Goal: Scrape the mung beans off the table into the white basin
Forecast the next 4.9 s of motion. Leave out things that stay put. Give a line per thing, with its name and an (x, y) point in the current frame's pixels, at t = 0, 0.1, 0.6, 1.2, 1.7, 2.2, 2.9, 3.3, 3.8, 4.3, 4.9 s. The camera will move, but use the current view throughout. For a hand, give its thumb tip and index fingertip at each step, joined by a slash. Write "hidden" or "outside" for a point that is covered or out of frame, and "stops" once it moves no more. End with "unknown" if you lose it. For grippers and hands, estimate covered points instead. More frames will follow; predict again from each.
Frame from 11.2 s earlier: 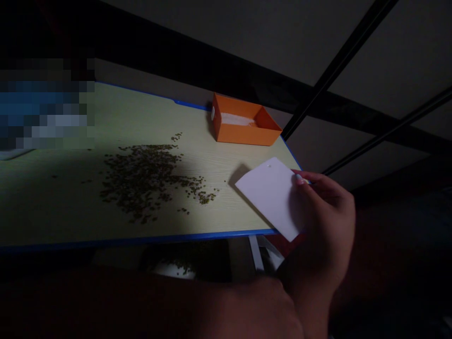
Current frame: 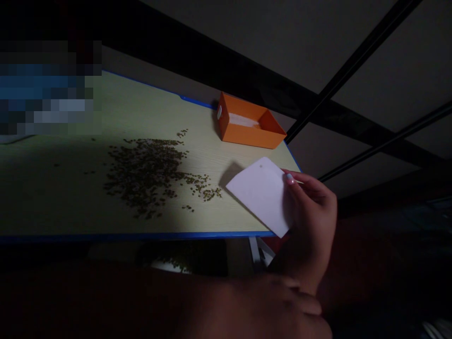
white plastic scraper: (262, 194) (269, 191) (263, 189) (255, 196) (258, 196) (255, 196) (258, 193) (253, 196) (259, 195) (258, 195) (250, 198)
left hand: outside outside/(314, 330) (309, 318)/(332, 278) (311, 320)/(333, 278) (310, 319)/(330, 279) (311, 320)/(330, 278) (311, 319)/(331, 277) (311, 316)/(328, 275) (311, 317)/(329, 277) stops
right hand: (286, 179)/(284, 175) (292, 177)/(291, 173) (287, 176)/(284, 173) (276, 181)/(272, 178) (278, 181)/(275, 178) (277, 180)/(274, 178) (278, 178)/(276, 175) (274, 179)/(272, 176) (279, 179)/(276, 176) (279, 179)/(275, 176) (269, 182)/(266, 178)

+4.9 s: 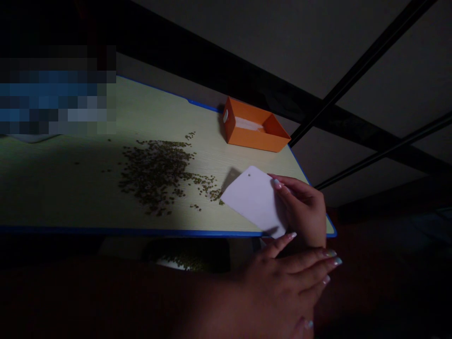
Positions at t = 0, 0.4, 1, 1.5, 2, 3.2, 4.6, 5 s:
white plastic scraper: (254, 199) (255, 194) (262, 206) (263, 202) (259, 200) (251, 209) (254, 202) (253, 205)
left hand: (313, 320)/(330, 280) (314, 323)/(331, 278) (316, 327)/(337, 289) (317, 329)/(336, 291) (315, 329)/(334, 289) (316, 329)/(330, 286) stops
right hand: (274, 184)/(270, 180) (276, 179)/(272, 175) (282, 188)/(279, 186) (284, 185)/(281, 184) (280, 184)/(278, 181) (270, 189)/(265, 186) (275, 185)/(272, 182) (272, 188)/(270, 184)

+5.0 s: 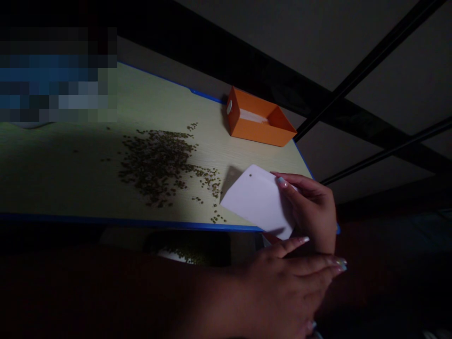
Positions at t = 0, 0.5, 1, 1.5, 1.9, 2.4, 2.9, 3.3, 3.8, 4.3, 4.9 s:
white plastic scraper: (256, 200) (246, 206) (255, 197) (253, 202) (250, 204) (255, 199) (260, 193) (274, 194) (266, 193) (265, 189) (259, 188)
left hand: (316, 322)/(330, 284) (319, 325)/(332, 284) (319, 324)/(330, 285) (319, 323)/(331, 286) (316, 323)/(329, 287) (316, 326)/(330, 291) (317, 327)/(332, 291) (320, 329)/(338, 293) (317, 327)/(334, 293) (316, 326)/(330, 292) (319, 331)/(326, 291)
right hand: (277, 182)/(275, 178) (265, 187)/(262, 182) (277, 180)/(277, 175) (274, 182)/(273, 177) (270, 185)/(267, 180) (276, 183)/(274, 179) (284, 178)/(282, 175) (299, 179)/(297, 177) (290, 179)/(285, 176) (289, 175)/(284, 172) (283, 174)/(279, 171)

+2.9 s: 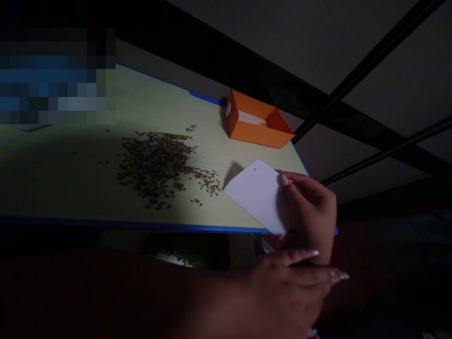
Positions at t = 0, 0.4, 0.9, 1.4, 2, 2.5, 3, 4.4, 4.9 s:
white plastic scraper: (258, 195) (273, 196) (265, 195) (264, 191) (257, 190) (254, 189) (278, 186) (256, 193) (254, 195)
left hand: (316, 330)/(331, 293) (319, 332)/(337, 295) (316, 330)/(333, 295) (315, 329)/(329, 294) (318, 334)/(325, 294) (318, 334)/(323, 291) (317, 334)/(323, 293) (318, 338)/(327, 296) outside/(326, 295)
right hand: (283, 180)/(280, 177) (297, 181)/(295, 178) (288, 181)/(284, 178) (287, 177)/(283, 174) (281, 176)/(278, 173) (278, 175)/(274, 172) (301, 176)/(297, 173) (279, 179)/(275, 176) (276, 180)/(273, 177)

